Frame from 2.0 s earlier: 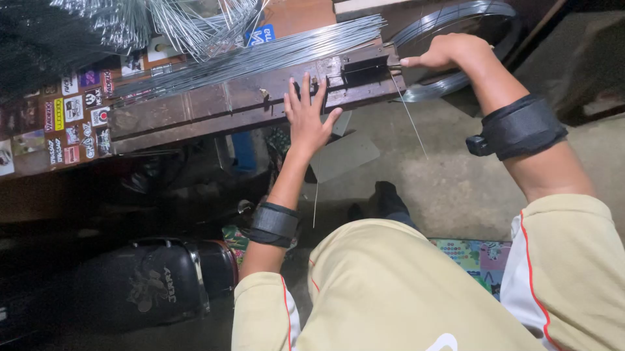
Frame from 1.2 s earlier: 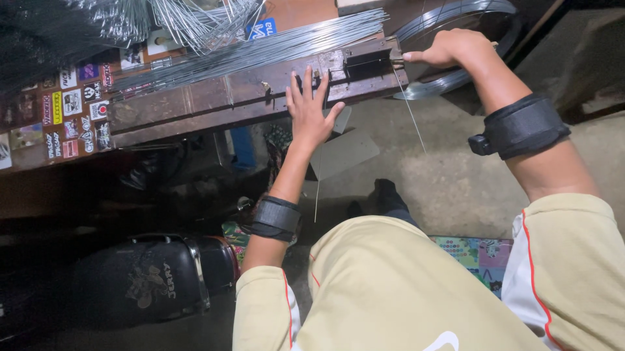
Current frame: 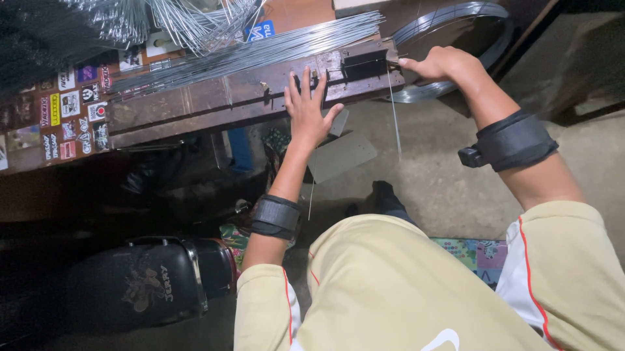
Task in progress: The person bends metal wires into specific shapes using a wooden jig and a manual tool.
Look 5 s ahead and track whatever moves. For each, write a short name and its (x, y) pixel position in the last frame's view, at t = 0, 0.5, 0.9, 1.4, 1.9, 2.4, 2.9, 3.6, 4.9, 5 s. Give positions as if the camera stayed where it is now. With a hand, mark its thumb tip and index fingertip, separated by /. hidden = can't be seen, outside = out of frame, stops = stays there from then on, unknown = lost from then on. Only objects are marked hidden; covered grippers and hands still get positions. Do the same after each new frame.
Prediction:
bent silver wire: (355, 64) (355, 65) (355, 66) (356, 64) (355, 62) (352, 63) (353, 61) (353, 64) (307, 53) (305, 60)
metal rod bending tool: (412, 65) (410, 65) (408, 69) (415, 74) (401, 113) (409, 87) (409, 77) (409, 67) (397, 64) (394, 62)
left hand: (342, 106)/(325, 74) (341, 107)/(324, 75) (342, 109)/(323, 76) (340, 108)/(325, 78) (327, 108)/(323, 81) (328, 98)/(310, 71) (322, 90)/(328, 84) (323, 91)/(329, 85) (302, 83)/(303, 75) (300, 85)/(305, 84)
right hand: (401, 63)/(427, 68) (401, 65)/(435, 79) (401, 65)/(430, 75) (408, 86)/(431, 88) (397, 122)/(401, 121) (397, 104)/(396, 109) (398, 95)/(392, 103) (398, 90)/(390, 99) (386, 78)/(382, 77) (387, 74)/(386, 69)

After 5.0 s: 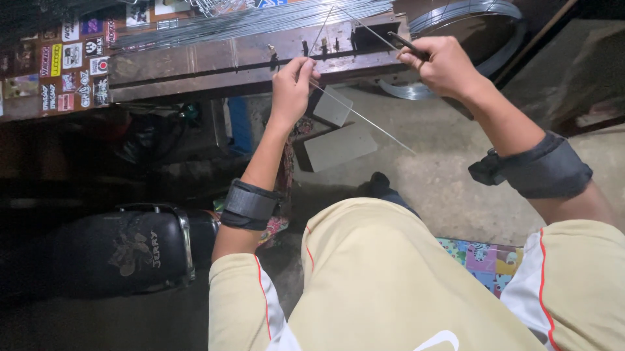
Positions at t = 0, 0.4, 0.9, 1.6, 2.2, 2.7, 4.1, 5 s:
bent silver wire: (318, 35) (314, 70) (316, 79) (333, 80) (328, 81) (316, 72) (297, 71) (303, 90)
metal rod bending tool: (410, 47) (413, 30) (413, 21) (431, 22) (420, 23) (428, 25) (406, 20) (400, 29)
left hand: (310, 62)/(315, 62) (318, 94)/(311, 62) (323, 105)/(308, 67) (326, 87)/(323, 71) (334, 84)/(322, 58) (319, 83)/(311, 54) (295, 81)/(287, 33) (308, 86)/(296, 62)
right hand: (402, 58)/(401, 53) (414, 38)/(419, 34) (408, 34)/(421, 33) (428, 38)/(438, 36) (417, 38)/(427, 36) (421, 36)/(427, 35) (403, 39)/(405, 35) (405, 42)/(404, 41)

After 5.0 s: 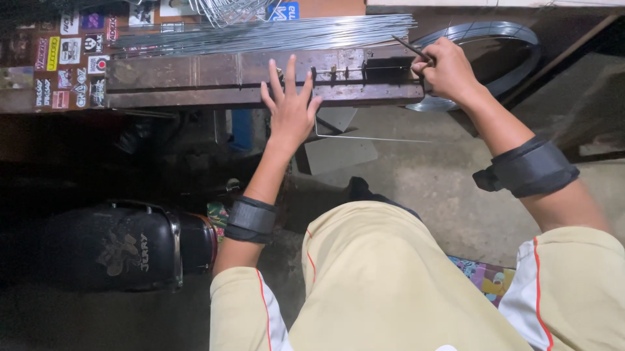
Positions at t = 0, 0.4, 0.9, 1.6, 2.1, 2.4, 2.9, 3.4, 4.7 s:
metal rod bending tool: (415, 51) (429, 49) (453, 63) (435, 45) (417, 35) (425, 47) (423, 49) (424, 58) (428, 68)
left hand: (321, 100)/(310, 76) (317, 107)/(312, 76) (311, 144)/(309, 75) stops
right hand: (419, 63)/(418, 62) (433, 62)/(436, 59) (464, 65)/(483, 55) (431, 60)/(456, 33) (420, 54)/(439, 21) (432, 46)/(444, 30) (421, 60)/(444, 36) (424, 61)/(449, 41) (430, 67)/(448, 52)

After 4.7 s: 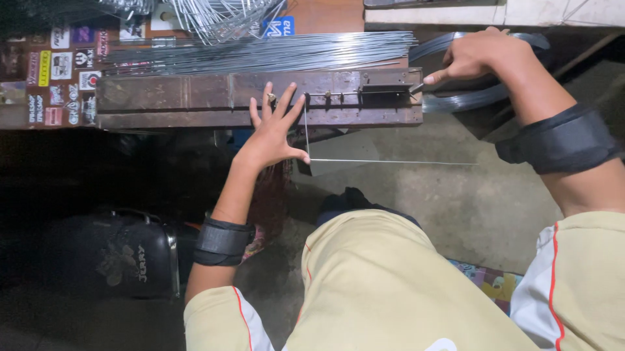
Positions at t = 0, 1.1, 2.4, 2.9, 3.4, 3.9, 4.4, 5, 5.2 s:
bent silver wire: (307, 128) (307, 126) (306, 121) (306, 122) (307, 122) (316, 122) (317, 109) (322, 100) (315, 108)
metal rod bending tool: (427, 84) (431, 88) (426, 99) (428, 99) (441, 137) (429, 149) (473, 103) (444, 74) (434, 74)
left hand: (307, 166)/(303, 97) (307, 165)/(304, 98) (307, 160)/(304, 98) (306, 160)/(304, 99) (307, 160)/(306, 103) (320, 152)/(312, 112) (338, 135)/(321, 85) (320, 140)/(319, 105) (313, 145)/(311, 115)
right hand: (429, 85)/(448, 67) (431, 90)/(464, 91) (427, 96)/(455, 111) (428, 98)/(456, 114) (425, 153)/(431, 139) (449, 150)/(443, 142) (495, 93)/(489, 94) (467, 78)/(467, 79) (447, 76)/(449, 76)

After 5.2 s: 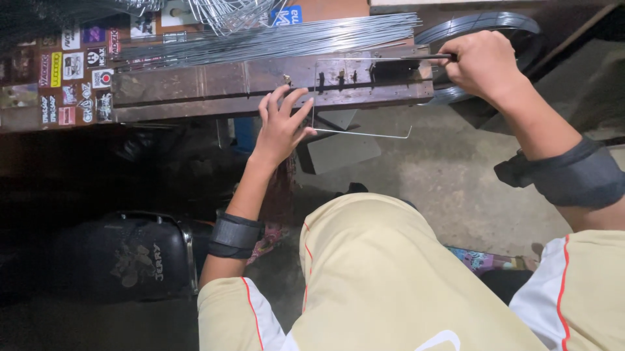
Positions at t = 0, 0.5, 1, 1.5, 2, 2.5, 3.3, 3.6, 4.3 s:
bent silver wire: (314, 96) (313, 104) (315, 108) stops
metal rod bending tool: (430, 58) (421, 51) (423, 53) (428, 57) (431, 57) (449, 53) (442, 46) (442, 44) (434, 48)
left hand: (313, 133)/(310, 102) (316, 140)/(303, 93) (318, 148)/(307, 79) (319, 151)/(313, 84) (321, 150)/(313, 83) (320, 153)/(312, 82) stops
right hand: (443, 59)/(445, 60) (424, 62)/(428, 58) (420, 67)/(436, 61) (432, 70)/(435, 66) (431, 67)/(439, 59) (452, 58)/(476, 51) (437, 62)/(464, 36) (437, 58)/(464, 35) (432, 62)/(457, 31)

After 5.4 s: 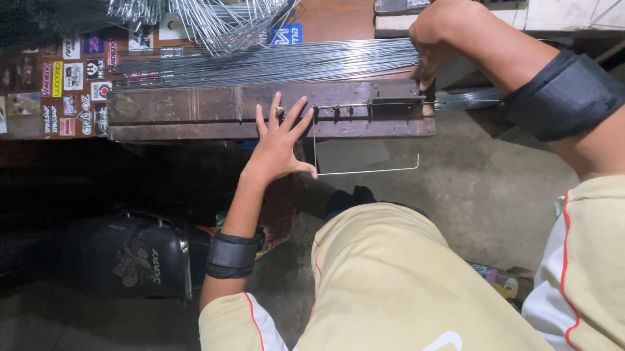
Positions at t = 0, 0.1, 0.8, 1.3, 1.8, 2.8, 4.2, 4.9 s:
metal rod bending tool: (423, 70) (423, 71) (424, 73) (422, 72) (425, 79) (430, 87) (436, 91) (438, 93)
right hand: (429, 90)/(436, 59) (429, 91)/(437, 59) (430, 85)/(439, 51) (428, 81)/(439, 46) (428, 83)/(450, 50) (433, 90)/(469, 68) (436, 93)/(467, 97) (435, 95)/(470, 94)

